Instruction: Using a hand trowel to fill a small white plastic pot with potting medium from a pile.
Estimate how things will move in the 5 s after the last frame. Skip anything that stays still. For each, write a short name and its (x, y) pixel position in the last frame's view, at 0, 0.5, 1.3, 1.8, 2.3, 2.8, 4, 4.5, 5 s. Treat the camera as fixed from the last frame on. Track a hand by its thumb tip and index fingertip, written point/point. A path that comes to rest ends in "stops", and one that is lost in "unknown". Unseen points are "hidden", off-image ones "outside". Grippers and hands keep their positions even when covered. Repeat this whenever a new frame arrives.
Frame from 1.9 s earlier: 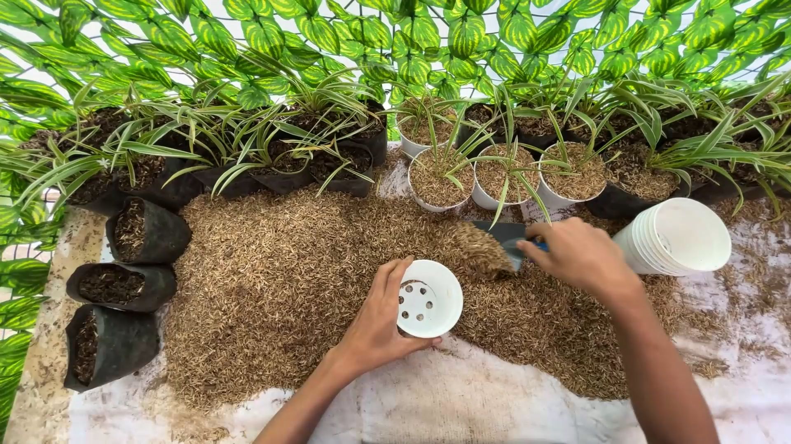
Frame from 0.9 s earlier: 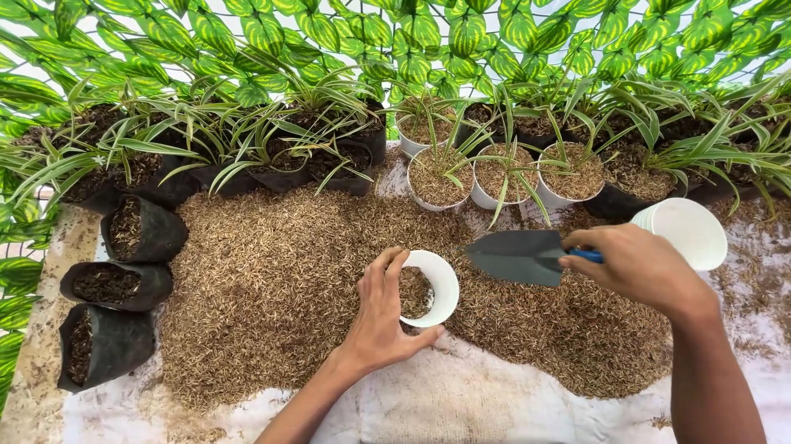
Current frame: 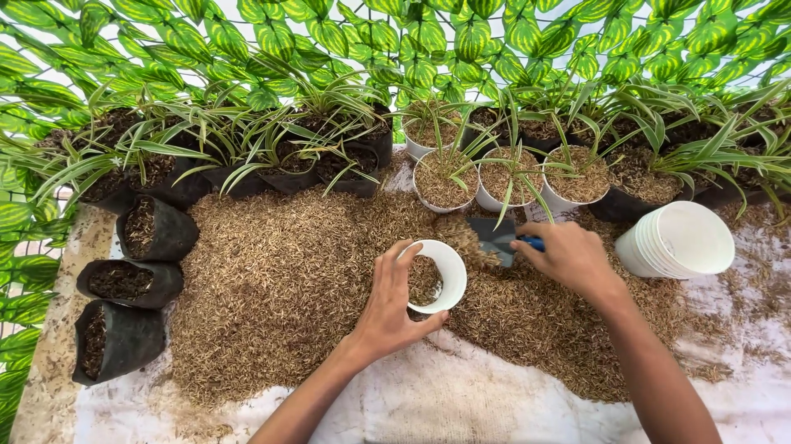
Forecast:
small white plastic pot: (430, 276) (436, 273) (357, 258) (361, 252) (341, 219) (356, 201) stops
blue-handled hand trowel: (507, 242) (495, 252) (435, 243) (473, 240) (450, 284) (405, 300) (446, 315) (393, 240) (443, 294)
left hand: (444, 315)/(422, 242) (458, 305)/(412, 225) (384, 301)/(322, 203) (388, 295)/(327, 197) (370, 260)/(291, 164) (383, 239)/(313, 146) stops
right hand: (520, 248)/(520, 241) (511, 262)/(512, 240) (455, 260)/(442, 234) (506, 263)/(489, 232) (462, 308)/(481, 260) (409, 339)/(417, 303) (444, 353)/(454, 312) (391, 281)/(398, 244) (455, 352)/(455, 300)

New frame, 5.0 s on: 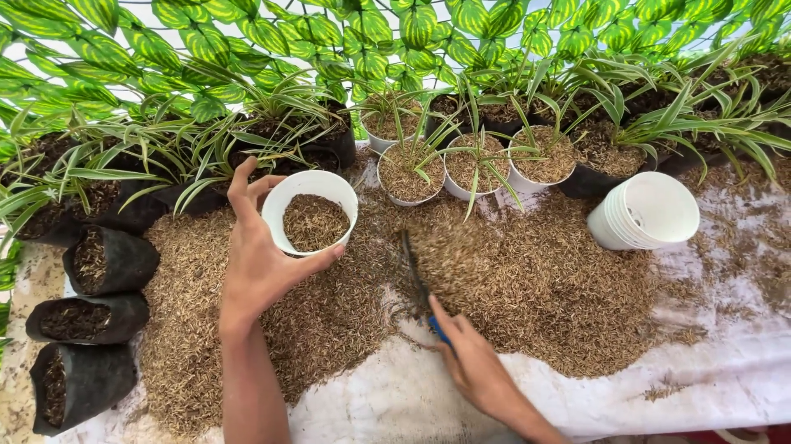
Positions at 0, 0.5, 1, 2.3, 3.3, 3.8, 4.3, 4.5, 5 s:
small white plastic pot: (310, 213) (315, 215) (313, 215) (271, 200) (282, 202) stops
blue-handled hand trowel: (421, 292) (507, 367) (515, 291) (363, 256) (400, 286) (371, 346) (447, 299) (499, 303) (467, 315)
left hand: (343, 249)/(253, 158) (347, 250)/(263, 161) (346, 250)/(261, 161) (309, 224)/(182, 158) (321, 229)/(204, 158) stops
right hand: (439, 349)/(434, 297) (541, 396)/(517, 371) (537, 331)/(529, 297) (375, 277)/(366, 284) (404, 316)/(391, 302) (387, 391)/(375, 350) (451, 338)/(447, 300) (512, 347)/(501, 308) (481, 344)/(476, 308)

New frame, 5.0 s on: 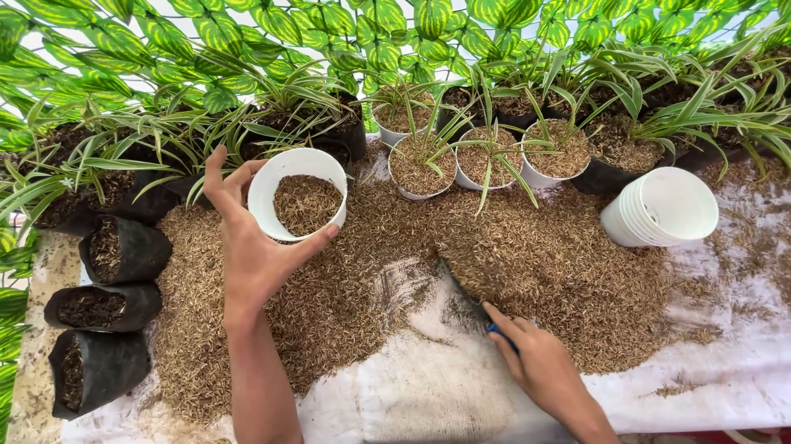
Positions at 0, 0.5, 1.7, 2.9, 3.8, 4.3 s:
small white plastic pot: (298, 196) (295, 194) (298, 195) (320, 199) (432, 262) (430, 248)
blue-handled hand trowel: (476, 310) (418, 267) (433, 285) (504, 336) (590, 284) (589, 236)
left hand: (337, 223)/(221, 148) (333, 222)/(219, 147) (336, 224)/(222, 147) (357, 230)/(255, 148) (441, 305)/(428, 213) (446, 287)/(428, 205)
right hand: (490, 339)/(485, 302) (436, 291)/(415, 280) (438, 309)/(428, 309) (539, 375)/(512, 340) (613, 311)/(610, 282) (605, 258)/(593, 222)

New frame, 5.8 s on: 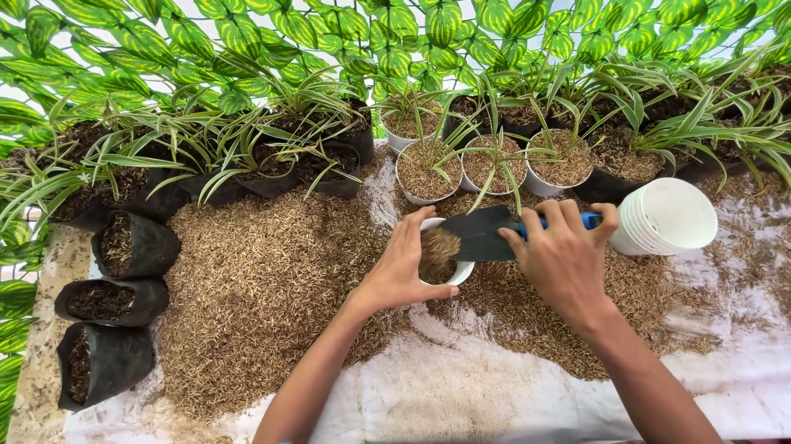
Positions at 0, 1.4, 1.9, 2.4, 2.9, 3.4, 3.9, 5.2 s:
blue-handled hand trowel: (501, 231) (583, 236) (521, 228) (498, 191) (491, 220) (472, 231) (470, 236) (450, 248)
left hand: (456, 298)/(435, 209) (450, 302)/(437, 215) (415, 228)/(413, 223) (413, 240)/(421, 235) (405, 234)/(410, 227) (409, 231)/(413, 228) stops
right hand: (509, 227)/(527, 216) (584, 235)/(602, 230) (526, 228)/(538, 212) (497, 211)/(499, 197) (469, 224)/(472, 237) (453, 225)/(456, 246) (466, 233)/(465, 248) (434, 250)/(436, 250)

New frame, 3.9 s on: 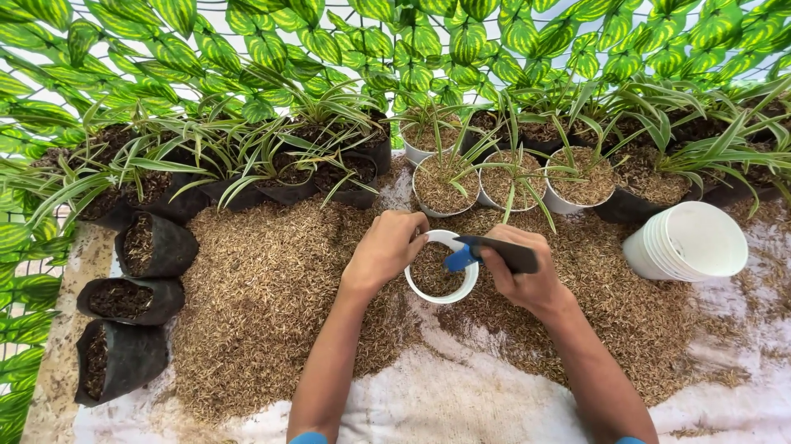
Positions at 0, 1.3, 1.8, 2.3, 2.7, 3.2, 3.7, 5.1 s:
blue-handled hand trowel: (484, 252) (464, 263) (480, 265) (491, 251) (468, 264) (477, 258) (481, 258) (478, 244)
right hand: (481, 248)/(479, 263) (447, 264)/(450, 264) (463, 266)/(466, 269) (481, 253)/(483, 254) (460, 267)/(461, 266) (463, 260)/(461, 257) (472, 260)/(474, 259) (467, 246)/(471, 245)

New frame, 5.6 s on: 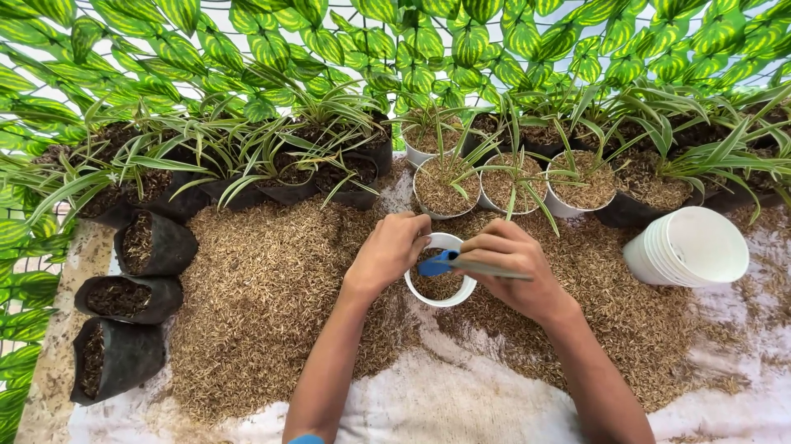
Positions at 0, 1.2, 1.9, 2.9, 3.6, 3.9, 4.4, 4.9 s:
blue-handled hand trowel: (468, 265) (583, 256) (584, 254) (590, 259) (592, 262) (582, 261) (562, 258) (567, 259)
right hand: (458, 268)/(456, 264) (615, 272)/(609, 245) (598, 252)/(602, 247) (603, 265)/(605, 261) (613, 265)/(624, 261) (601, 263)/(601, 253) (578, 258)/(574, 258) (587, 262)/(581, 258)

